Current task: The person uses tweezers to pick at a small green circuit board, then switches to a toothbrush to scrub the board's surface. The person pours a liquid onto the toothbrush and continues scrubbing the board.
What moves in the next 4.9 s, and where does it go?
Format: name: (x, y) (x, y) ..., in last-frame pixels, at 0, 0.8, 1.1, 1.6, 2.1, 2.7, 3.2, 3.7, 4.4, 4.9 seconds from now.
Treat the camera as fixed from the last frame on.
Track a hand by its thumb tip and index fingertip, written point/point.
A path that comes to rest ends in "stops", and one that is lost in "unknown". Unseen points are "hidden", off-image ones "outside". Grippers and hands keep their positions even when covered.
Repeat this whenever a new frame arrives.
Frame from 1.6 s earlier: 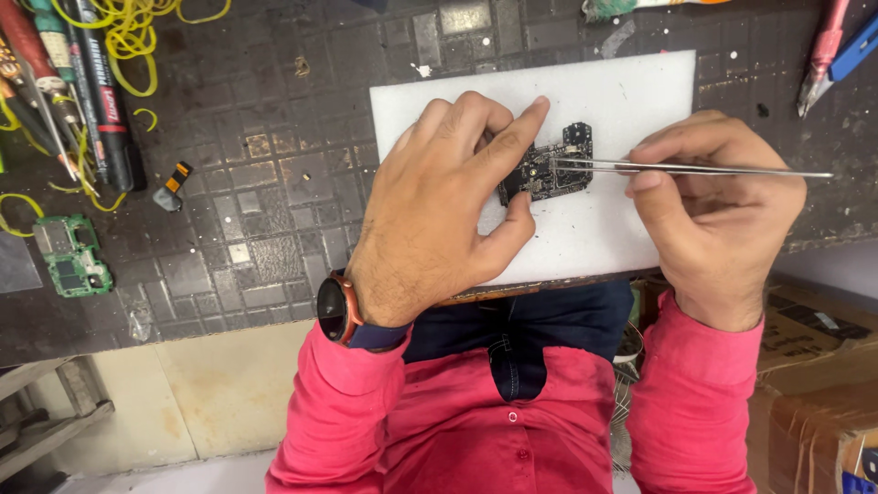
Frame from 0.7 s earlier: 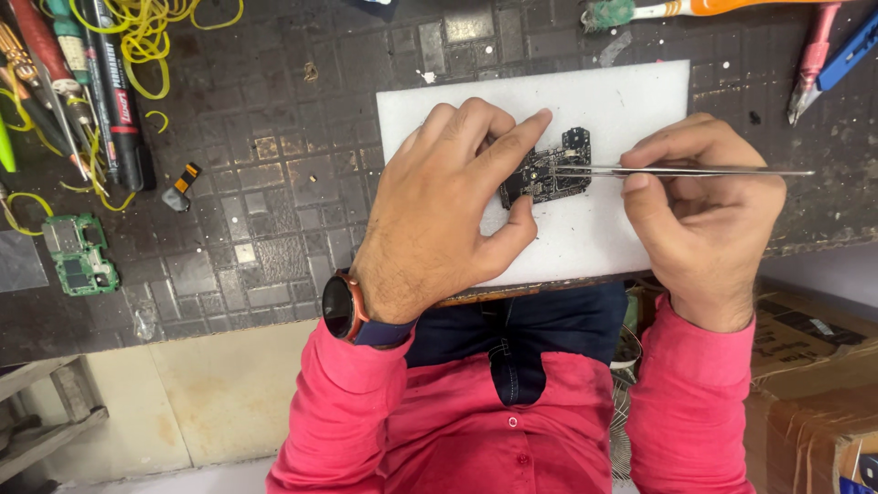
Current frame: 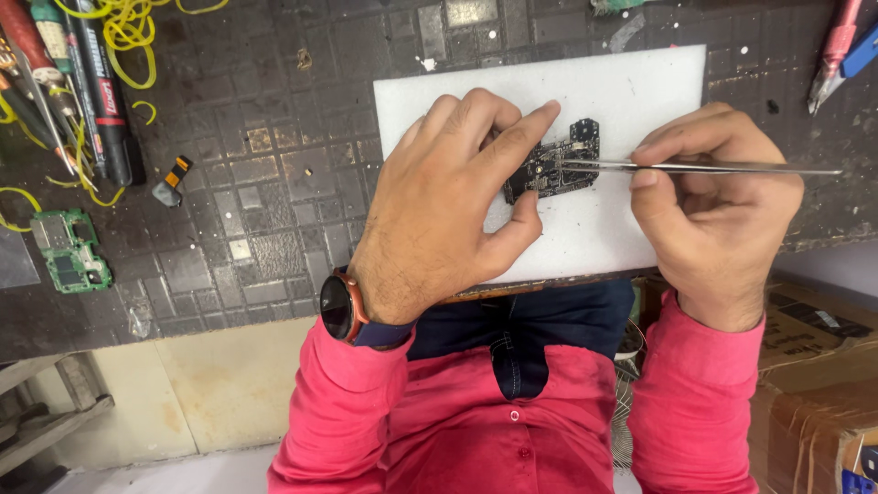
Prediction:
metal tweezers: (702, 167) (724, 175) (734, 146) (749, 141) (738, 152) (739, 143) (740, 144) (745, 141) (747, 148) (723, 159)
left hand: (524, 204)/(552, 107) (522, 207)/(550, 110) (523, 196)/(547, 114) (523, 182)/(548, 117) (523, 185)/(547, 106) (526, 175)/(544, 109) (546, 208)/(554, 121) (523, 216)/(557, 133) stops
right hand: (635, 163)/(653, 152) (657, 165)/(678, 164) (685, 154)/(694, 144) (716, 132)/(719, 137) (673, 141)/(690, 149) (667, 139)/(684, 145) (666, 144)/(680, 147) (695, 147)/(690, 147) (691, 159)/(692, 157) (655, 164)/(682, 159)

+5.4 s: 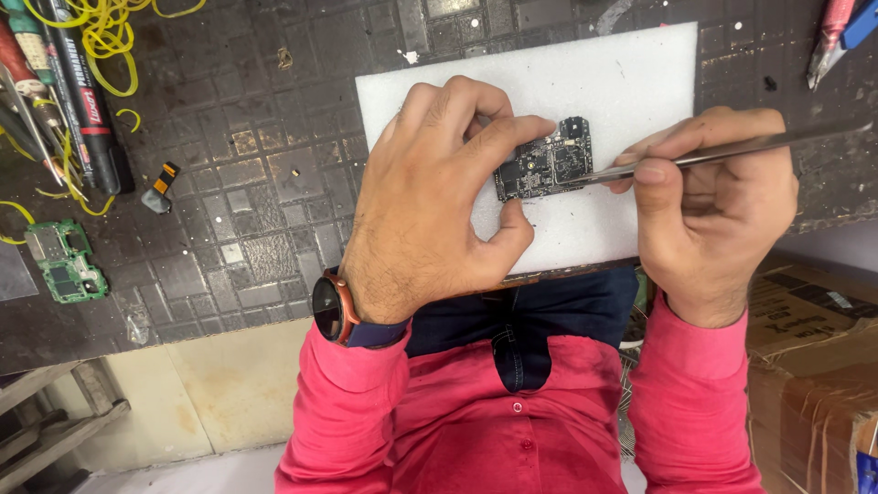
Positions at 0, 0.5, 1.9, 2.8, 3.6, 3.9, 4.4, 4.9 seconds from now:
metal tweezers: (713, 154) (717, 197) (703, 200) (707, 194) (704, 187) (718, 185) (731, 184) (728, 181)
right hand: (643, 156)/(678, 147) (622, 174)/(669, 162) (618, 176)/(665, 169) (620, 170)/(667, 166) (621, 164)/(661, 165) (633, 161)/(675, 165) (648, 159)/(698, 158) (645, 152)/(697, 157)

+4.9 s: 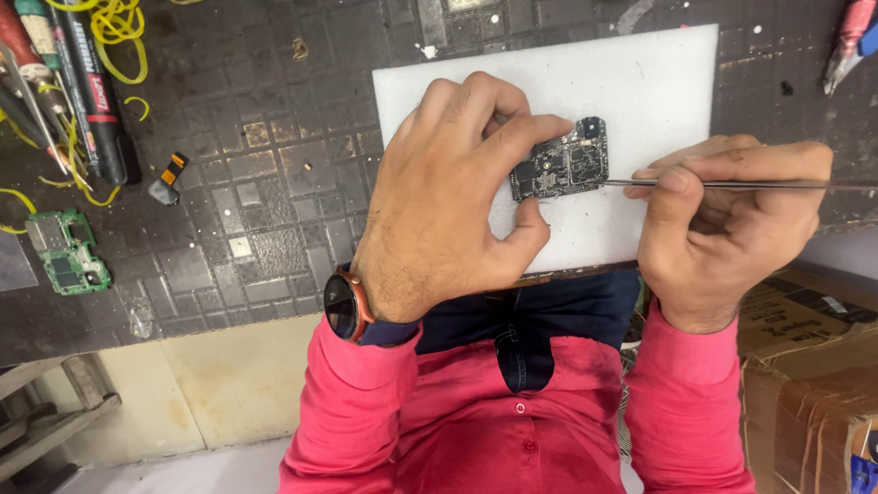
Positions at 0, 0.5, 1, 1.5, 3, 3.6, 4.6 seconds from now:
metal tweezers: (748, 184) (756, 189) (757, 188) (758, 184) outside outside hidden
small dark circuit board: (561, 165) (563, 166) (562, 165) (567, 163) (585, 178) (584, 197) (567, 225)
orange and white toothbrush: hidden hidden hidden outside outside outside (713, 77)
left hand: (523, 208)/(555, 127) (525, 209)/(558, 128) (525, 209)/(558, 128) (526, 209)/(563, 124) (538, 226)/(579, 137) (547, 247)/(574, 158) (570, 281)/(554, 184)
right hand: (664, 153)/(716, 159) (669, 155)/(719, 165) (671, 155)/(720, 162) (666, 152)/(710, 160) outside/(847, 156) outside (782, 127)/(850, 116)

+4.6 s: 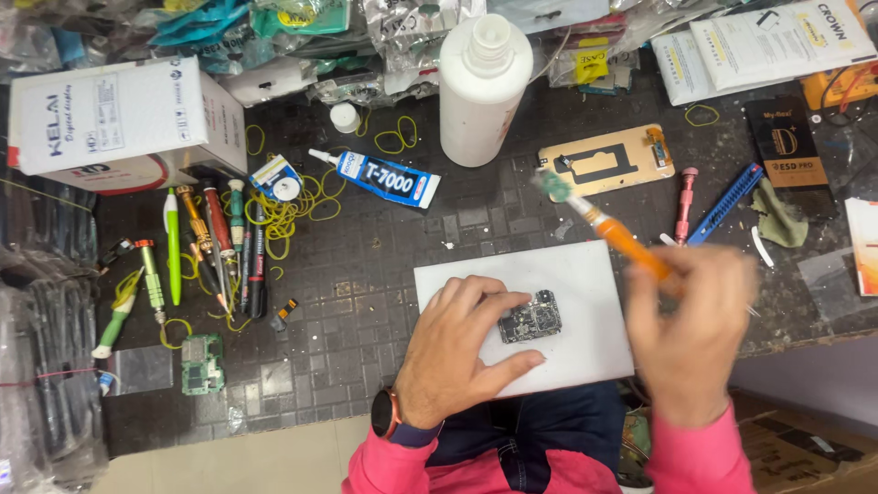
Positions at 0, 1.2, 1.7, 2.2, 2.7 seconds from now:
orange and white toothbrush: (631, 247) (497, 368) stops
white plastic cleaner bottle: (481, 93) hidden (660, 238) (646, 255) (624, 262)
left hand: (536, 354)/(521, 298) (503, 370)/(531, 348) stops

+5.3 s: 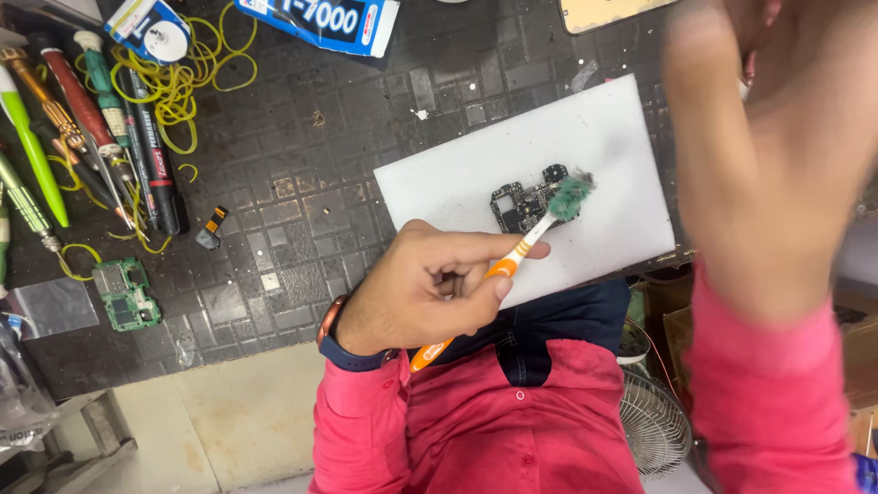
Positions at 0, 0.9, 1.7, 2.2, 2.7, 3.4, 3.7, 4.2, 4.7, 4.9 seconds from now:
small dark circuit board: (531, 203) (531, 203) (546, 214) (544, 215) (544, 210) (547, 213) stops
orange and white toothbrush: (499, 273) (514, 319) (593, 306) (593, 301) (564, 311) (559, 317) (558, 317) (594, 305) (565, 316) (585, 309)
left hand: (501, 280)/(537, 242) (513, 364)/(540, 292) (560, 198)/(581, 172) (559, 194)/(582, 168) stops
right hand: (681, 57)/(713, 10) (498, 385)/(482, 360) (593, 342)/(609, 283) (601, 346)/(597, 280) (589, 356)/(580, 295) (582, 360)/(575, 299) (582, 363)/(574, 303) (602, 357)/(595, 297) (583, 368)/(576, 307) (596, 359)/(587, 301)

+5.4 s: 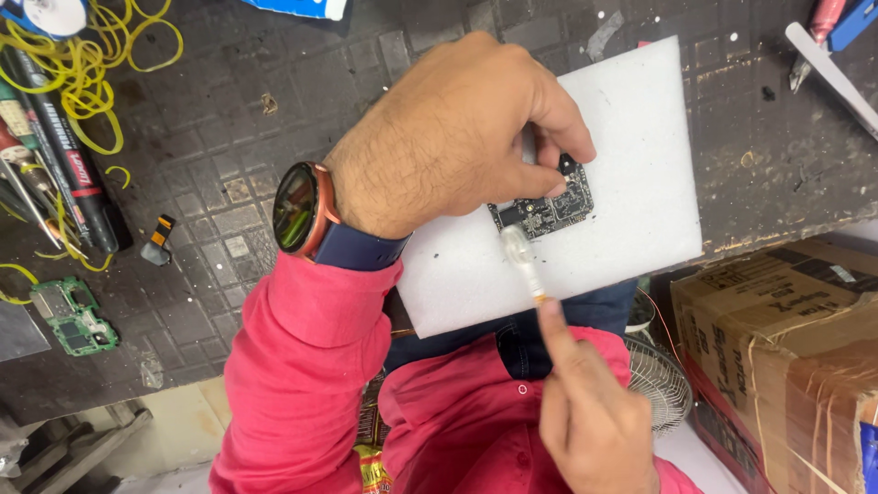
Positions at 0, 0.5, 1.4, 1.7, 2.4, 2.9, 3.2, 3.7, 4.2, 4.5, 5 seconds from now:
orange and white toothbrush: (547, 314) (541, 325) (537, 319) (520, 283) (543, 294) (535, 293) (588, 302) (577, 294) (593, 275) (568, 293) (553, 278)
left hand: (549, 180)/(578, 147) (539, 184)/(568, 153) (535, 184)/(562, 153) (539, 184)/(568, 153) (541, 183)/(569, 150) (539, 181)/(566, 148) (548, 177)/(568, 156) (539, 174)/(560, 157) stops
right hand: (569, 367)/(561, 306) (567, 381)/(546, 308) (564, 380)/(540, 305) (547, 358)/(531, 282) (569, 355)/(550, 284) (566, 358)/(548, 285) (617, 372)/(600, 304) (603, 354)/(581, 274) (614, 349)/(602, 277) (595, 362)/(575, 284) (578, 349)/(558, 265)

